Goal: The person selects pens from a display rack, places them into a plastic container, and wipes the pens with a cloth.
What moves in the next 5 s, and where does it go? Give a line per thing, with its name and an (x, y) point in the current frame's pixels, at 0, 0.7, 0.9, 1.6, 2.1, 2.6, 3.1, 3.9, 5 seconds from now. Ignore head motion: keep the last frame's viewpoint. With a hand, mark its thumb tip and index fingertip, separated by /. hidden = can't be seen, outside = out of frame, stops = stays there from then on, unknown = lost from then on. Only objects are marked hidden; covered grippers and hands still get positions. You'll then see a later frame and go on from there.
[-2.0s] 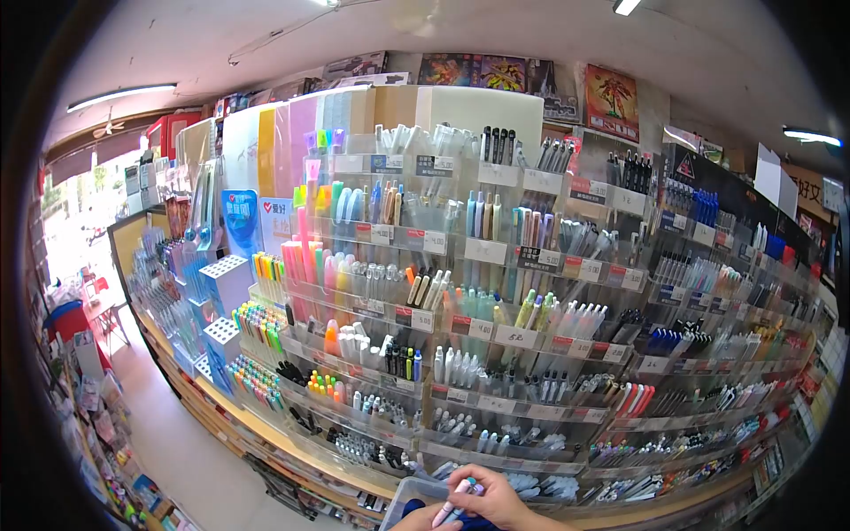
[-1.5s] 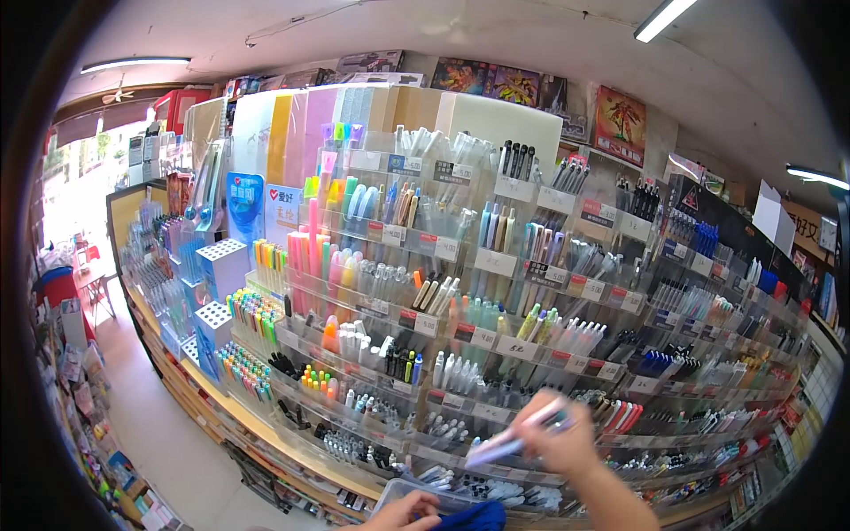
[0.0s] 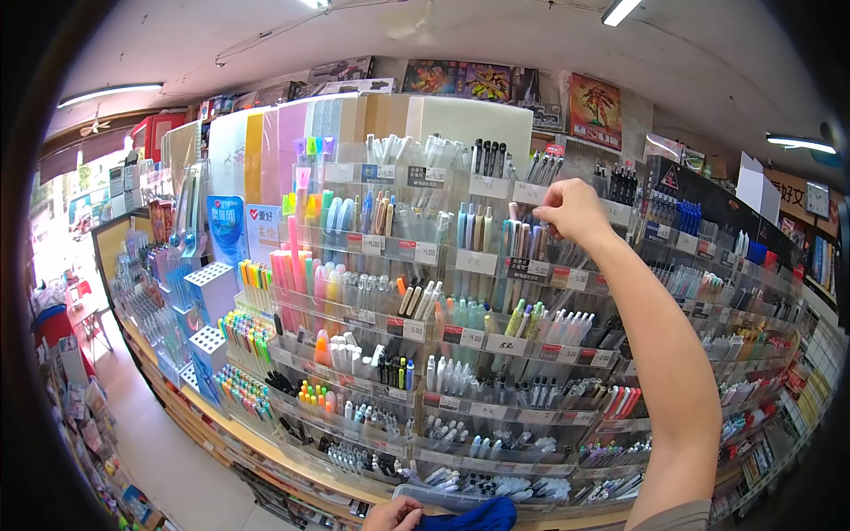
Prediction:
clear plastic container: (449, 510) (448, 512) (450, 513) (452, 513) (447, 512) (447, 506) (453, 515) (516, 517) (509, 523)
blue cloth: (471, 519) (472, 519) (469, 520) (467, 521) (459, 518) (458, 514) (462, 522) (524, 526) (518, 529)
left hand: (418, 511)/(417, 508) (414, 510)/(415, 509) (415, 509)/(416, 507) (415, 509)/(416, 508) (395, 504)/(391, 494) (395, 508)/(389, 503) (402, 512)/(400, 498) (475, 518)/(468, 519) (464, 523)/(460, 516)
right hand: (538, 213)/(547, 212) (567, 198)/(559, 197) (579, 214)/(577, 219) (564, 236)/(575, 235) (567, 243)/(573, 236) (556, 249)/(557, 238) (560, 249)/(556, 241) (563, 251)/(557, 241) (578, 261)/(553, 249)

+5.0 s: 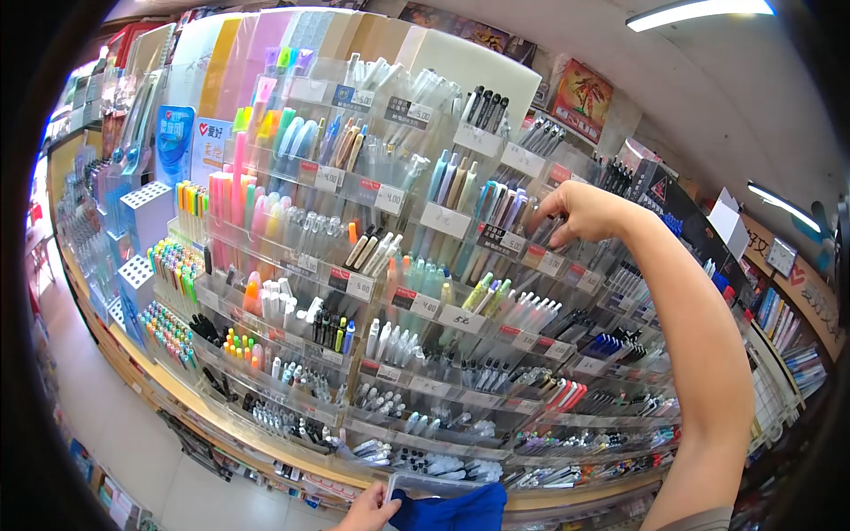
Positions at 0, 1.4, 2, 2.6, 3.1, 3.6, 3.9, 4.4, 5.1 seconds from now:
bunch of black gel pens: (547, 228) (560, 220) (595, 190) (451, 514) (434, 516) (437, 512) (437, 512) (433, 515) hidden
clear grey pen: hidden hidden hidden hidden hidden (553, 248) (556, 245) (594, 257) (445, 519)
right hand: (559, 246)/(534, 225) (575, 222)/(561, 207) (642, 180)/(632, 161) (471, 503)/(462, 493) (516, 424)/(518, 407) (567, 247)/(565, 237) (575, 237)/(572, 232) (645, 235)/(641, 234) (547, 368)/(544, 359)

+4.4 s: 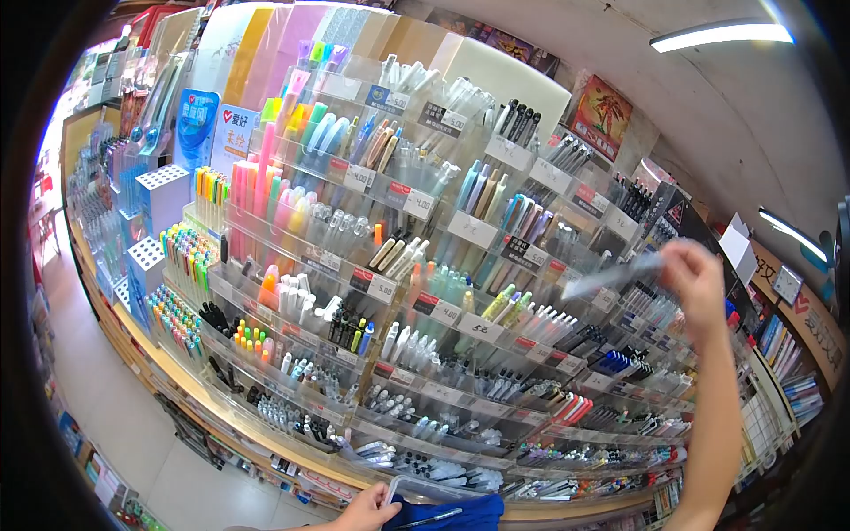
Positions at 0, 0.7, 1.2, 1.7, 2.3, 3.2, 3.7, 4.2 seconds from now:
clear grey pen: (614, 276) (443, 524) hidden hidden hidden hidden hidden hidden
bunch of white and black capped pens: hidden hidden hidden hidden (562, 244) (566, 242) (590, 235) (637, 226)
right hand: (664, 258)/(660, 257) (562, 381)/(560, 372) (581, 231)/(556, 220) (580, 240)/(576, 230) (577, 248)/(565, 233) (577, 257)/(564, 240) (616, 222)/(611, 208) (675, 216)/(672, 202)

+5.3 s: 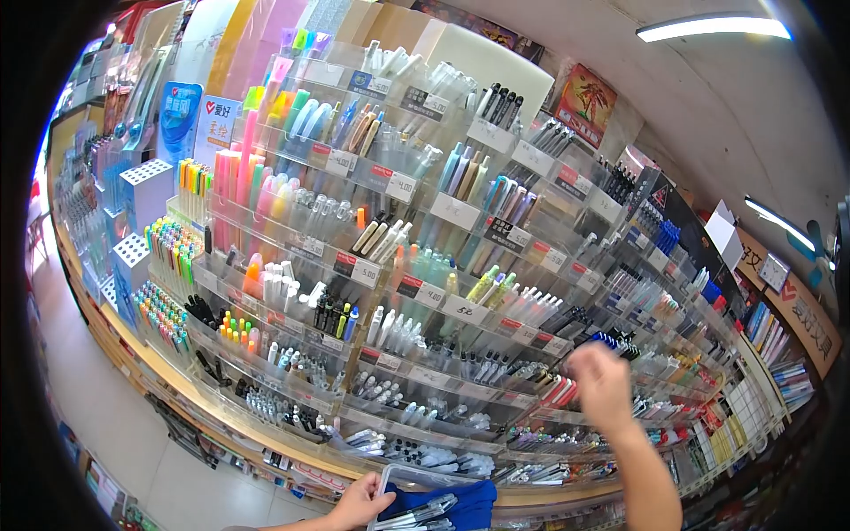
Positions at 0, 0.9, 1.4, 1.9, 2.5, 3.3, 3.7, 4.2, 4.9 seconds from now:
blue cloth: (445, 504) (446, 499) (444, 497) (444, 497) (457, 495) (459, 498) (459, 498) (472, 501) (543, 481)
bunch of white and black capped pens: (418, 514) (416, 511) (418, 508) (419, 507) (434, 503) (426, 518) stops
bunch of clear gel pens: hidden hidden hidden hidden hidden (449, 494) (453, 491) (444, 478) (424, 469)
left hand: (392, 495)/(383, 493) (394, 494)/(387, 490) (395, 491)/(384, 489) (395, 491)/(385, 487) (413, 505)/(416, 490) (423, 502)/(425, 489) (439, 507)/(439, 505) (430, 496)/(431, 494) (411, 490)/(412, 485)
right hand: (577, 358)/(576, 363) (595, 243)/(591, 239) (595, 250)/(595, 244) (608, 245)/(606, 238) (707, 257)/(696, 246) (479, 492)/(475, 483) (493, 477)/(488, 468) (498, 496)/(500, 499) (623, 425)/(610, 435)

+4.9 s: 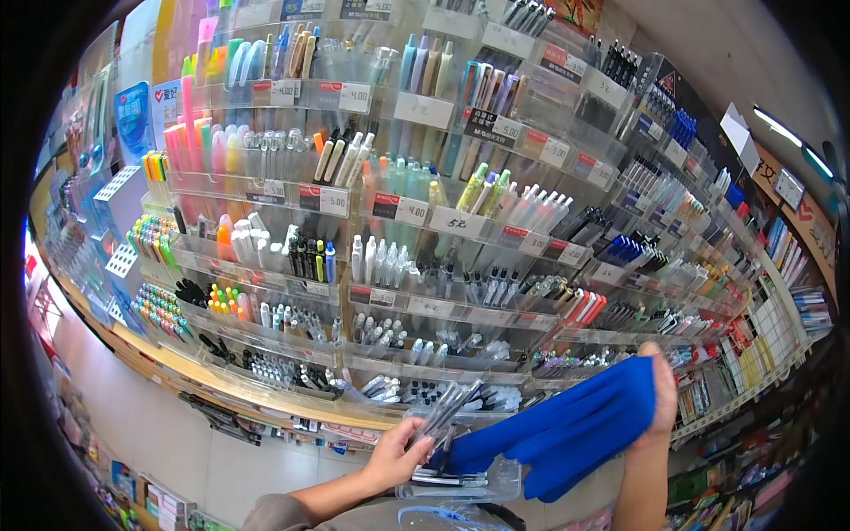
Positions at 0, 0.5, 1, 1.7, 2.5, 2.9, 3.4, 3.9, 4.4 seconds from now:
blue cloth: (571, 425) (611, 216) (554, 212) (586, 242) (715, 353) (747, 389) (513, 287) (538, 301) (651, 409)
bunch of clear gel pens: (442, 414) (444, 411) (448, 413) (443, 412) (444, 409) (440, 410) (439, 410) (439, 411) (435, 397)
right hand: (659, 351)/(644, 363) (646, 98)/(665, 55) (536, 117)/(534, 110) (617, 159)/(618, 148) (762, 298)/(751, 265) (720, 336)/(720, 305) (521, 205)/(523, 175) (611, 207)/(614, 205) (722, 380)/(710, 339)

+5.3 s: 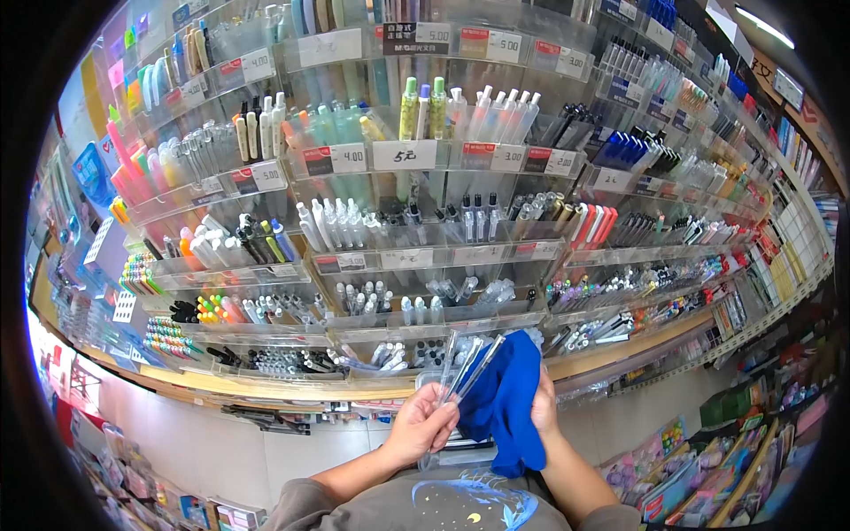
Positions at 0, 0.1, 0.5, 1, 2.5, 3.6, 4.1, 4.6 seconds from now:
blue cloth: (507, 396) (502, 394) (498, 381) (486, 383) (498, 382) (514, 382) (511, 386) (507, 389)
bunch of clear gel pens: (464, 370) (467, 373) (462, 383) (453, 384) (460, 388) (467, 384) (466, 384) (472, 391)
left hand: (454, 405)/(452, 402) (458, 407)/(456, 404) (464, 416)/(461, 409) (456, 416)/(453, 411) (465, 416)/(463, 410) (466, 416)/(468, 410) (465, 416)/(467, 410) (469, 421)/(463, 414)
right hand: (520, 370)/(512, 351) (508, 375)/(518, 342) (500, 371)/(514, 347) (496, 366)/(504, 348) (508, 364)/(509, 348) (551, 353)/(517, 347) (540, 357)/(504, 352) (528, 362)/(503, 353)

